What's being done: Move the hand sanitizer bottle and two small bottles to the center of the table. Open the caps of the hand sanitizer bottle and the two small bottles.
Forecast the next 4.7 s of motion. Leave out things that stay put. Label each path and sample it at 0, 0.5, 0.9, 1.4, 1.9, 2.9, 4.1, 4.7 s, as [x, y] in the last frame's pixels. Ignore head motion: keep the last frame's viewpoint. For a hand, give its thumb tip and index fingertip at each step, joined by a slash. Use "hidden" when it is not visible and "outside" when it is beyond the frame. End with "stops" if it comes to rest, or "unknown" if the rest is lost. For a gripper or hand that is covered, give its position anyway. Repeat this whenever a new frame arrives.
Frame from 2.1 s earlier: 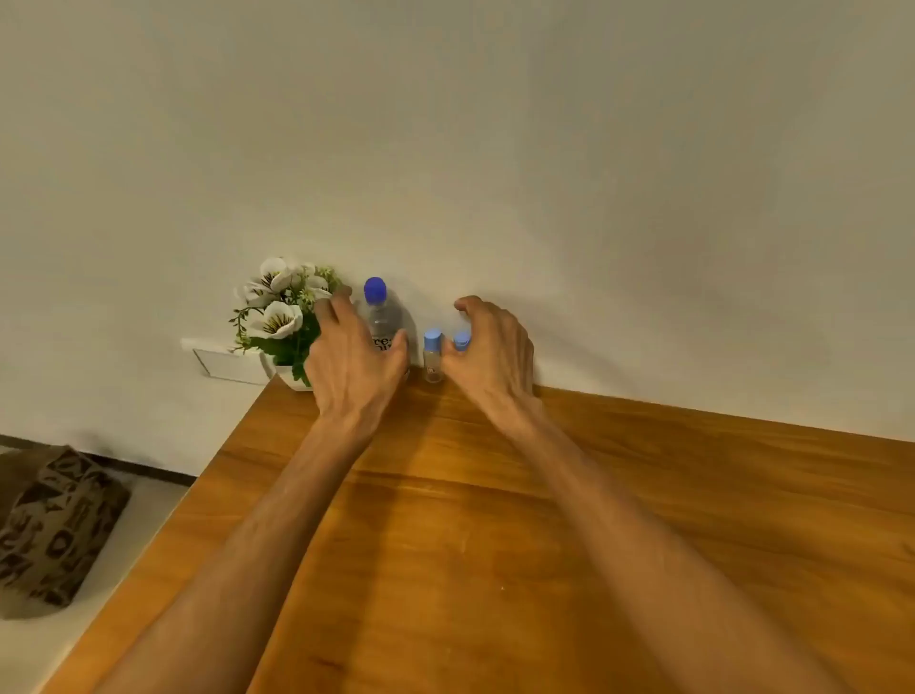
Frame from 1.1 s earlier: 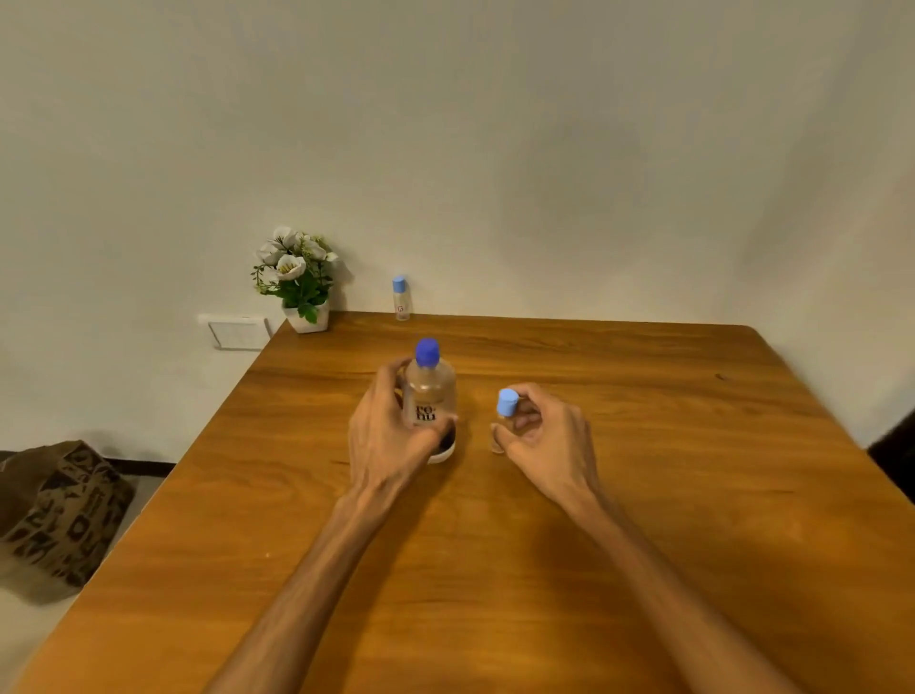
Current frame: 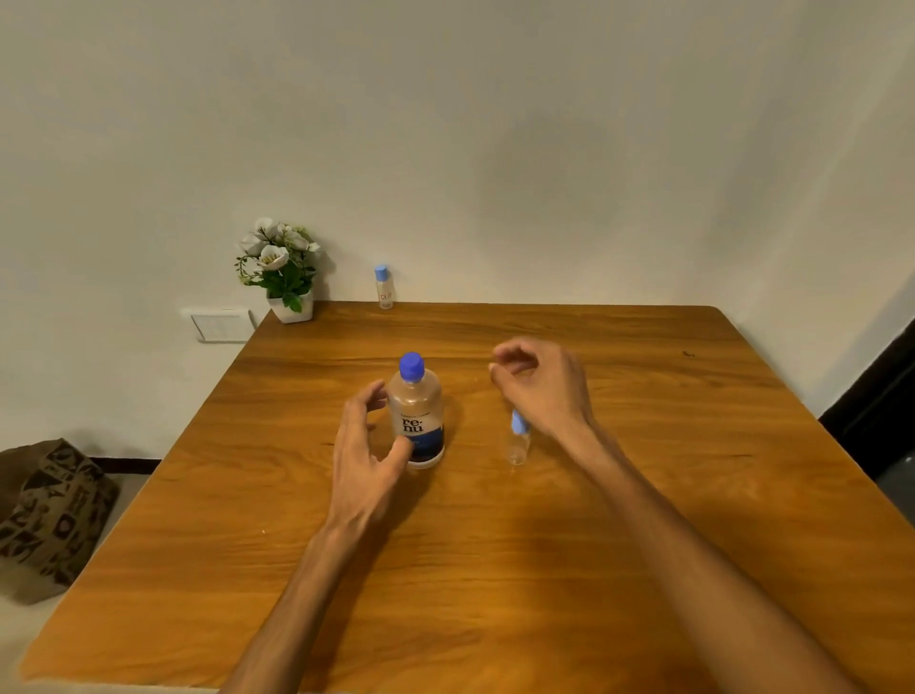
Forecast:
large clear sanitizer bottle with blue label: [417, 416] [417, 416] [417, 416] [417, 416] [417, 416] [417, 416] [466, 481] [553, 502]
small clear bottle: [385, 292] [385, 292] [397, 291] [570, 378] [580, 464] [580, 490] [594, 480] [594, 480]
dark blue bottle cap: [412, 366] [412, 366] [412, 366] [412, 366] [412, 366] [412, 366] [455, 418] [533, 453]
small light blue cap: [382, 272] [381, 274] [402, 272] [583, 343] [581, 434] [581, 464] [595, 453] [595, 453]
left hand: [406, 433]/[379, 379] [358, 367]/[367, 355] [356, 368]/[366, 355] [367, 445]/[376, 421] [420, 491]/[431, 472] [473, 483]/[476, 463] [467, 461]/[441, 386] [567, 460]/[541, 444]
right hand: [487, 365]/[490, 345] [391, 295]/[380, 263] [400, 285]/[400, 275] [571, 367]/[581, 373] [566, 455]/[584, 453] [564, 496]/[575, 477] [430, 510]/[469, 442] [522, 533]/[560, 454]

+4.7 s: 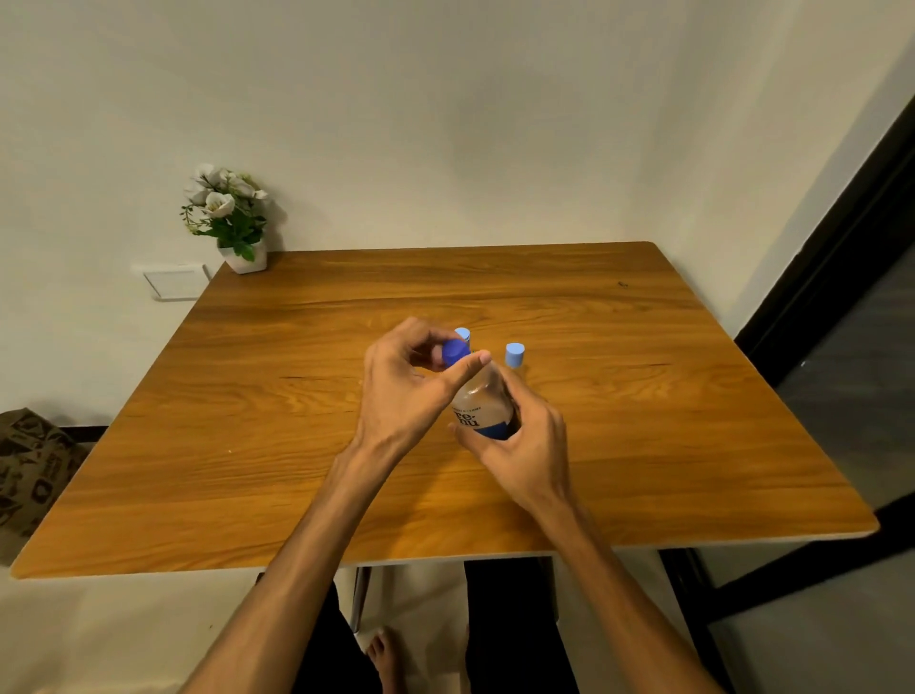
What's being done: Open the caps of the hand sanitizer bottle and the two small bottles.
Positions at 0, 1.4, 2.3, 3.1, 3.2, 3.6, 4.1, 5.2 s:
large clear sanitizer bottle with blue label: [482, 401] [635, 389] stops
small clear bottle: [461, 363] [461, 363] [461, 363] [461, 363] [461, 363] [461, 363] [461, 363] [411, 463]
small clear bottle: [515, 371] [516, 375] [473, 421] [509, 415] [523, 404] [520, 408] [486, 423] [486, 428]
dark blue bottle cap: [455, 352] [562, 395] stops
small light blue cap: [462, 333] [462, 333] [462, 333] [462, 333] [462, 333] [462, 333] [462, 333] [389, 435]
small light blue cap: [515, 353] [515, 353] [459, 390] [450, 371] [469, 400] [483, 407] stops
left hand: [483, 355]/[462, 345] [544, 390]/[534, 385] [475, 387]/[448, 400] [466, 378]/[452, 382] [481, 403]/[470, 398] [497, 417]/[483, 388] [471, 360]/[451, 333] [431, 418]/[406, 407]
right hand: [452, 424]/[485, 359] [592, 404]/[654, 365] [463, 430]/[467, 406] [493, 418]/[516, 403] [504, 410]/[528, 396] [504, 418]/[524, 398] [472, 441]/[489, 408] [410, 474]/[420, 453]

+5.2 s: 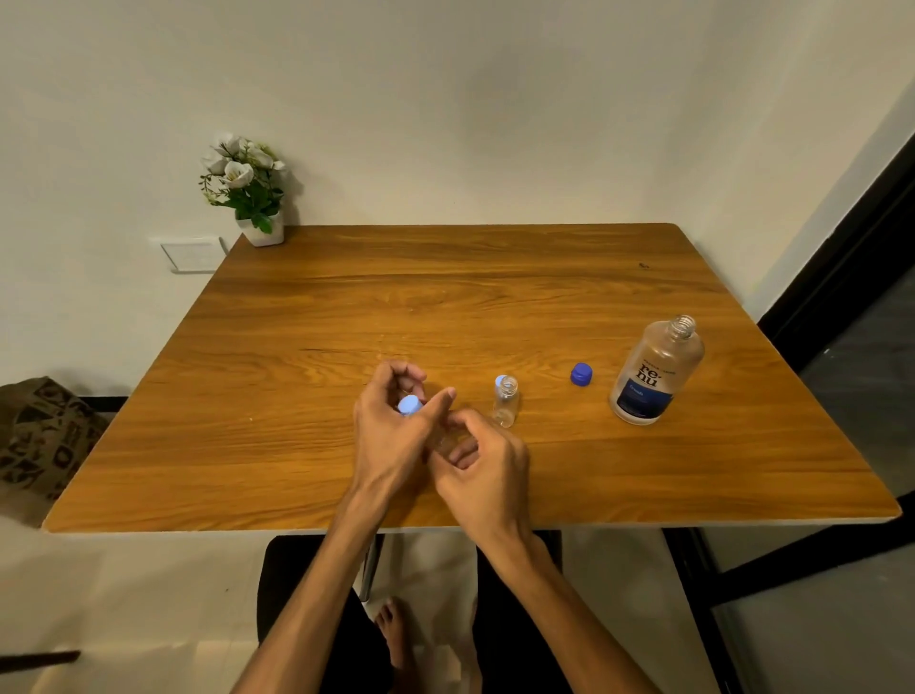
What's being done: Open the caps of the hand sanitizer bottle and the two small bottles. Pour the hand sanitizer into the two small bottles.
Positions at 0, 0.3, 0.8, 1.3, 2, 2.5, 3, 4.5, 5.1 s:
large clear sanitizer bottle with blue label: [658, 371] [658, 371] [658, 371] [658, 371] [633, 351] [550, 295] [542, 271] [538, 255] [542, 252]
small clear bottle: [432, 435] [437, 420] [441, 421] [439, 423] [462, 376] [460, 320] stops
small light blue cap: [410, 406] [427, 388] [407, 383] [411, 383] hidden hidden hidden hidden hidden
left hand: [452, 391]/[428, 380] [438, 395]/[441, 381] [417, 386]/[412, 377] [418, 425]/[423, 387] [480, 381]/[464, 359] [479, 329]/[453, 306] [471, 321]/[447, 298] [471, 327]/[442, 303] [471, 330]/[443, 305]
right hand: [430, 446]/[440, 426] [426, 431]/[443, 415] [427, 439]/[445, 410] [505, 431]/[516, 415] [602, 361]/[664, 317] [531, 327]/[557, 242] [539, 303]/[535, 225] [544, 285]/[523, 212] [548, 283]/[524, 209]

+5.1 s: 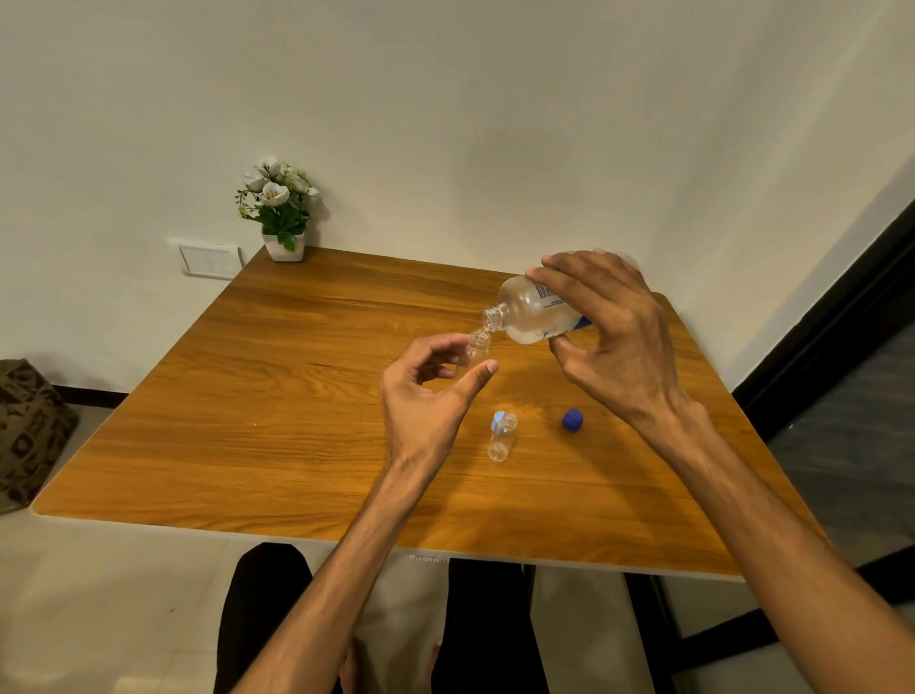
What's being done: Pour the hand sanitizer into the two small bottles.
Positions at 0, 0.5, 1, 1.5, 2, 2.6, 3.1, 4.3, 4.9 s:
large clear sanitizer bottle with blue label: [556, 303] [557, 304] [557, 302] [557, 299] [557, 296] [557, 295] [557, 296] [557, 306] [563, 358]
small clear bottle: [473, 351] [473, 353] [472, 354] [472, 355] [472, 355] [471, 356] [471, 357] [473, 359] [458, 387]
left hand: [487, 364]/[464, 338] [488, 364]/[464, 339] [487, 365]/[463, 340] [486, 366]/[463, 340] [487, 366]/[463, 341] [486, 368]/[463, 342] [487, 369]/[463, 343] [489, 369]/[465, 343] [474, 393]/[454, 369]
right hand: [559, 331]/[547, 265] [560, 331]/[549, 267] [561, 327]/[547, 265] [562, 324]/[547, 264] [562, 323]/[546, 263] [561, 323]/[545, 264] [561, 323]/[545, 264] [557, 334]/[543, 272] [539, 386]/[572, 317]

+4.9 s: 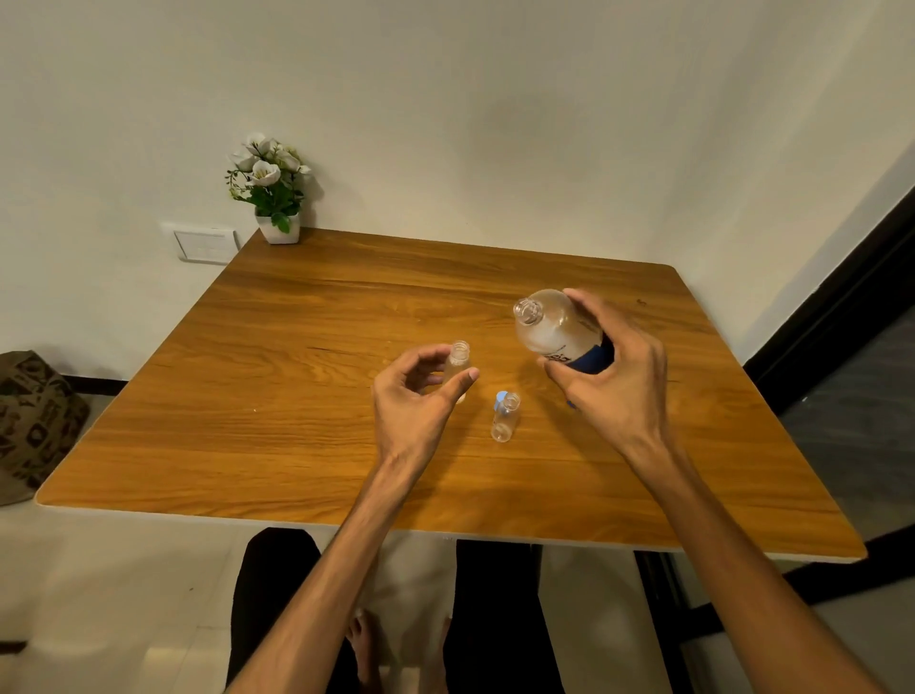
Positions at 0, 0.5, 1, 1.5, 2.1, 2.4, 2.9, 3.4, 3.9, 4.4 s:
large clear sanitizer bottle with blue label: [566, 335] [574, 388] [593, 392] [610, 391] [620, 325] [613, 309] [609, 300] [610, 296] [611, 293] [614, 287]
small clear bottle: [457, 368] [444, 394] [446, 392] [446, 392] hidden hidden hidden hidden hidden hidden
small clear bottle: [506, 419] [506, 419] [506, 419] [507, 415] [522, 373] [517, 368] [510, 365] stops
left hand: [474, 373]/[453, 349] [457, 400]/[441, 376] [452, 408]/[419, 369] [529, 421]/[506, 396] [543, 384]/[525, 351] [539, 379]/[520, 345] [531, 376]/[512, 342] stops
right hand: [541, 364]/[575, 291] [547, 400]/[594, 352] [564, 406]/[613, 360] [583, 412]/[625, 354] [613, 355]/[624, 285] [609, 337]/[613, 270] [603, 327]/[599, 264] [605, 323]/[595, 264] [603, 320]/[593, 262] [604, 316]/[597, 255]

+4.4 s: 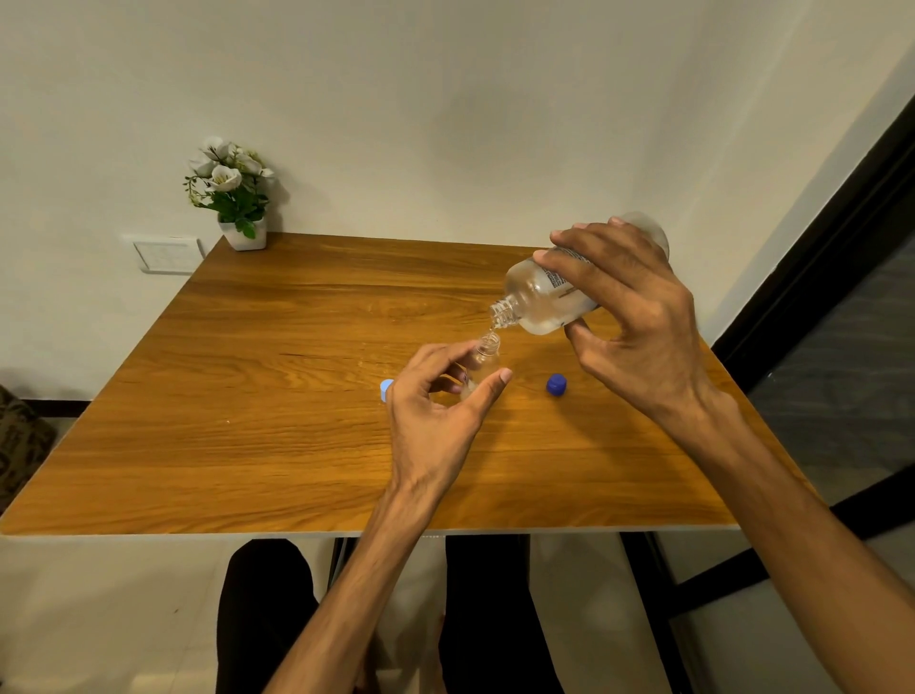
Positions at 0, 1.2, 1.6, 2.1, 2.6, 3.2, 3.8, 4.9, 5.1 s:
large clear sanitizer bottle with blue label: [579, 276] [579, 265] [579, 264] [577, 266] [574, 266] [572, 263] [569, 263] stops
right hand: [571, 306]/[560, 246] [573, 294]/[553, 243] [575, 291]/[552, 242] [574, 291]/[548, 245] [571, 289]/[545, 245] [568, 287]/[541, 245] [564, 290]/[537, 246] [561, 288]/[531, 249] [559, 289]/[530, 251]

